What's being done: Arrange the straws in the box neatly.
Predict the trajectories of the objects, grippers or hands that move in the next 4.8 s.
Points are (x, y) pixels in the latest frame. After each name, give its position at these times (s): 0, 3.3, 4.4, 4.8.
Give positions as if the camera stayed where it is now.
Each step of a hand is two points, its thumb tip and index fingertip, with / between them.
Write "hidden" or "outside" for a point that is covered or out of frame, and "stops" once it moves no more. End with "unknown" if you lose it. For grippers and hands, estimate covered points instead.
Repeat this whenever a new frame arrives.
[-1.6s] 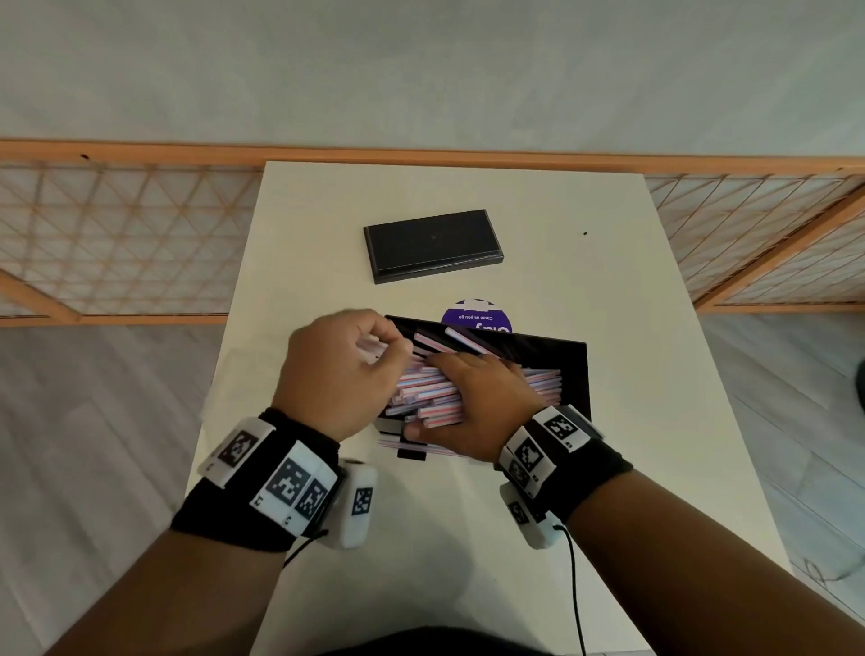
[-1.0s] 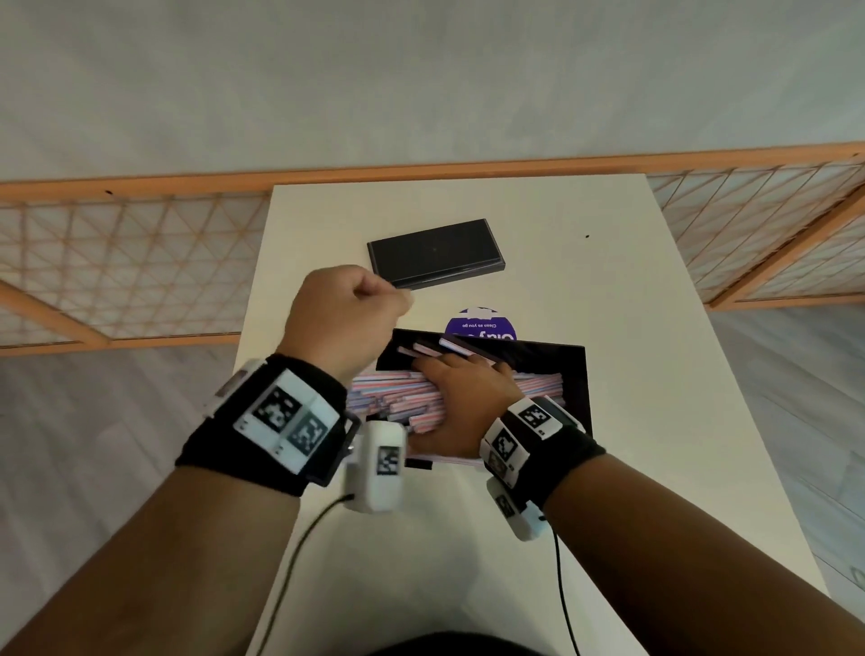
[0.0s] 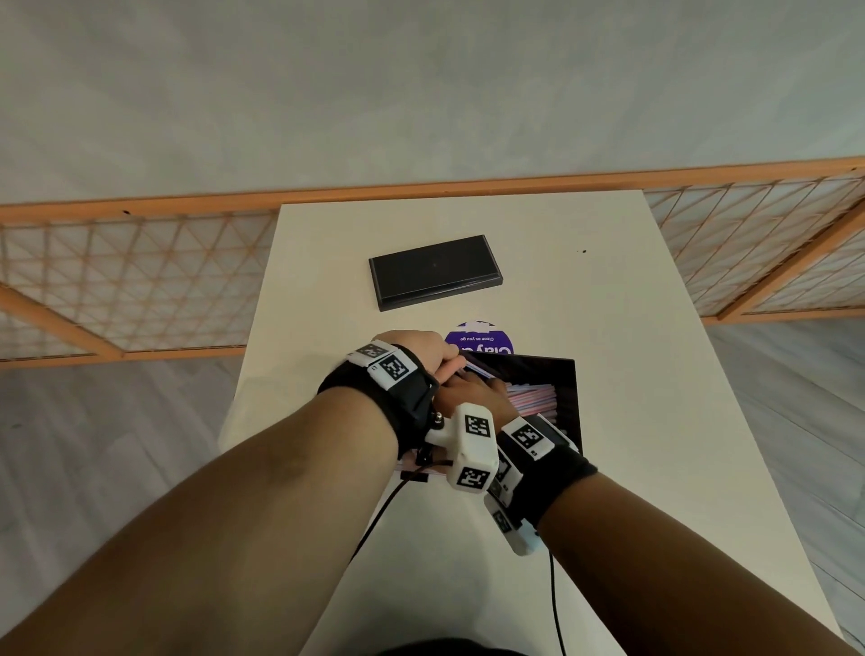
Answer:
bundle of pink and blue striped straws: (497, 403) (487, 411) (435, 411) (438, 398)
left hand: (448, 332)/(459, 340) (424, 358)/(433, 360) (382, 342)/(384, 363) (372, 333)/(379, 358)
right hand: (430, 397)/(434, 370) (437, 459)/(434, 388) (381, 461)/(403, 383) (363, 424)/(406, 382)

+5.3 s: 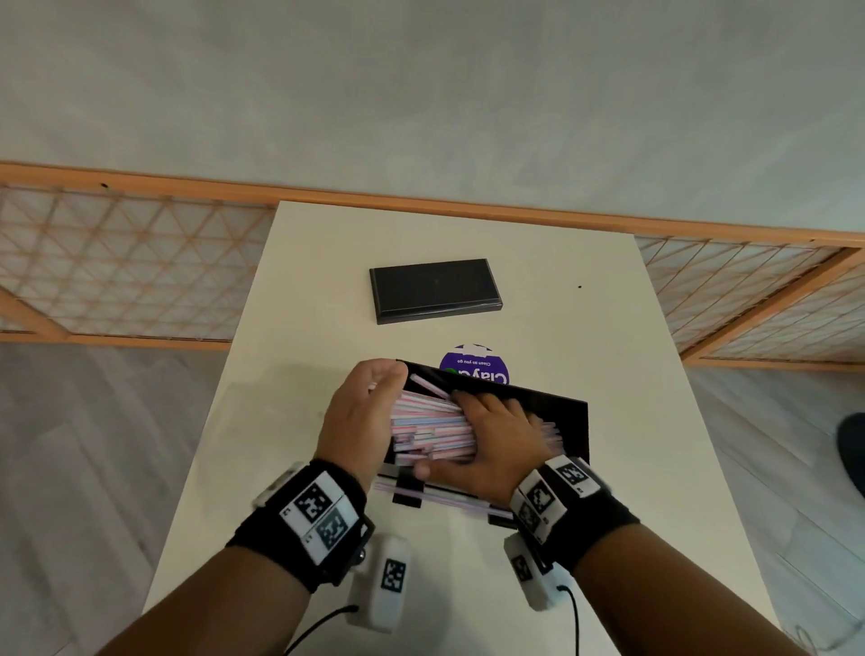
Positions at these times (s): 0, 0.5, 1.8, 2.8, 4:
bundle of pink and blue striped straws: (466, 431) (472, 441) (485, 440) (466, 426) (478, 442)
left hand: (403, 361)/(408, 371) (425, 405)/(422, 403) (418, 374)/(422, 384) (415, 371)/(420, 393) (468, 484)/(462, 419)
right hand: (417, 467)/(451, 390) (414, 473)/(458, 424) (439, 495)/(463, 393) (399, 444)/(441, 416) (465, 489)/(482, 423)

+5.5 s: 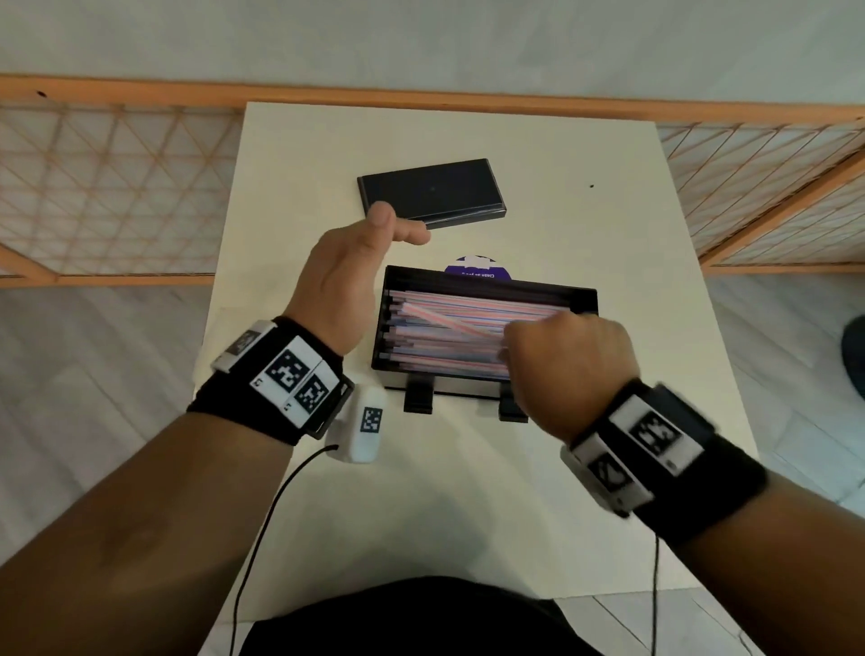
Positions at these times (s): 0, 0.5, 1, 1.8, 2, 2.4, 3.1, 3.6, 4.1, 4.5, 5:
bundle of pink and blue striped straws: (473, 335) (474, 358) (473, 365) (476, 365) (475, 366) (475, 372) (474, 373) (473, 370) (474, 371) (472, 371) (473, 364)
left hand: (370, 209)/(426, 235) (457, 421)/(457, 334) (467, 415)/(464, 357) (466, 423)/(464, 337) (475, 421)/(466, 338) (474, 427)/(464, 350) (468, 429)/(460, 367) (470, 426)/(461, 361) (471, 427)/(462, 358) (467, 425)/(458, 373) (467, 421)/(471, 378)
right hand: (508, 369)/(522, 361) (462, 418)/(482, 342) (462, 418)/(473, 352) (463, 429)/(469, 341) (463, 424)/(470, 347) (464, 427)/(470, 353) (468, 430)/(469, 361) (468, 429)/(471, 364) (466, 427)/(471, 365) (465, 429)/(474, 371) (469, 427)/(467, 384)

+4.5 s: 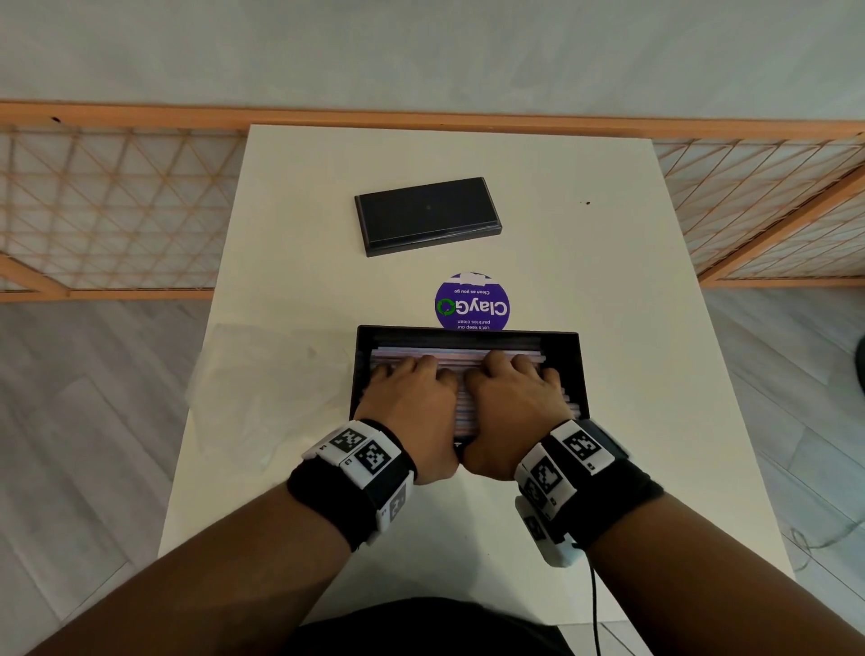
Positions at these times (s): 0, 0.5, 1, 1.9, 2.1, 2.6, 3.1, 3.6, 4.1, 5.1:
left hand: (456, 445)/(448, 391) (456, 441)/(461, 396) (456, 446)/(451, 390) (458, 446)/(449, 384) (456, 446)/(448, 387) (445, 446)/(453, 385) (432, 439)/(438, 390) (438, 447)/(448, 396) (438, 449)/(444, 400) (449, 442)/(462, 395)
right hand: (454, 449)/(465, 390) (458, 447)/(457, 403) (459, 446)/(465, 391) (456, 443)/(466, 394) (456, 443)/(465, 395) (464, 443)/(470, 388) (462, 441)/(470, 388) (462, 448)/(472, 405) (462, 446)/(477, 408) (459, 446)/(464, 410)

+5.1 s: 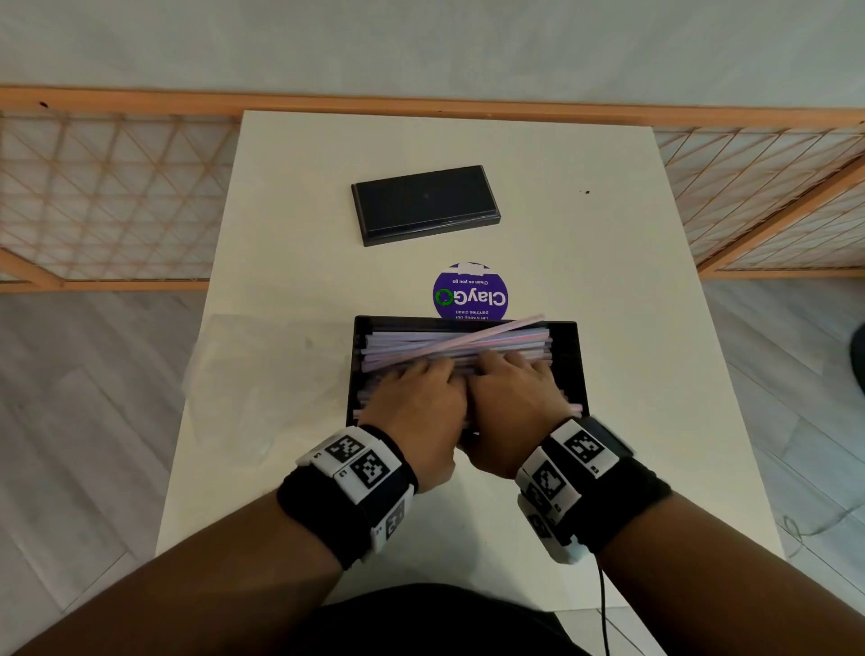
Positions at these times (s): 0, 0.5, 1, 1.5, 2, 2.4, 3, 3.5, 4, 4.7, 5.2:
left hand: (447, 432)/(460, 386) (426, 433)/(426, 400) (431, 436)/(433, 392) (453, 442)/(468, 397) (437, 435)/(442, 394) (436, 431)/(439, 396) (439, 439)/(432, 404) (437, 434)/(446, 401) (441, 431)/(450, 404) (427, 456)/(437, 420) (438, 438)/(439, 409)
right hand: (457, 436)/(461, 401) (469, 432)/(488, 406) (469, 433)/(484, 402) (461, 435)/(461, 397) (469, 436)/(475, 405) (470, 436)/(481, 408) (474, 438)/(488, 415) (477, 441)/(483, 418) (465, 445)/(465, 403) (474, 442)/(478, 413) (475, 450)/(481, 425)

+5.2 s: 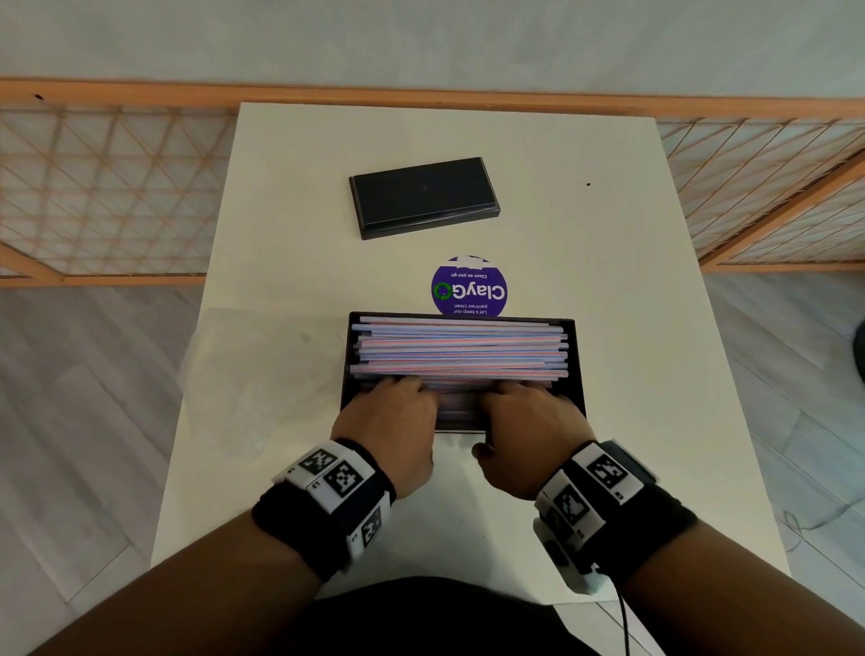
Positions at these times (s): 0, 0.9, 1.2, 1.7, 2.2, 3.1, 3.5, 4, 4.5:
bundle of pink and blue striped straws: (458, 367) (462, 362) (462, 359) (461, 361) (459, 357) (476, 297) (463, 340) stops
open black box: (462, 373) (467, 365) (470, 359) (470, 359) (467, 359) (478, 293) (473, 339) stops
left hand: (435, 432)/(437, 403) (432, 431)/(410, 298) (430, 412)/(399, 287) (429, 409)/(406, 294) (411, 423)/(406, 394) (326, 242)/(395, 263) (371, 262)/(411, 292) (317, 244)/(351, 276) (303, 247)/(350, 282)
right hand: (473, 444)/(479, 419) (436, 438)/(462, 345) (417, 442)/(440, 340) (408, 455)/(403, 380) (462, 449)/(477, 409) (613, 293)/(594, 302) (574, 353)/(552, 349) (558, 304)/(564, 314) (479, 316)/(479, 332)

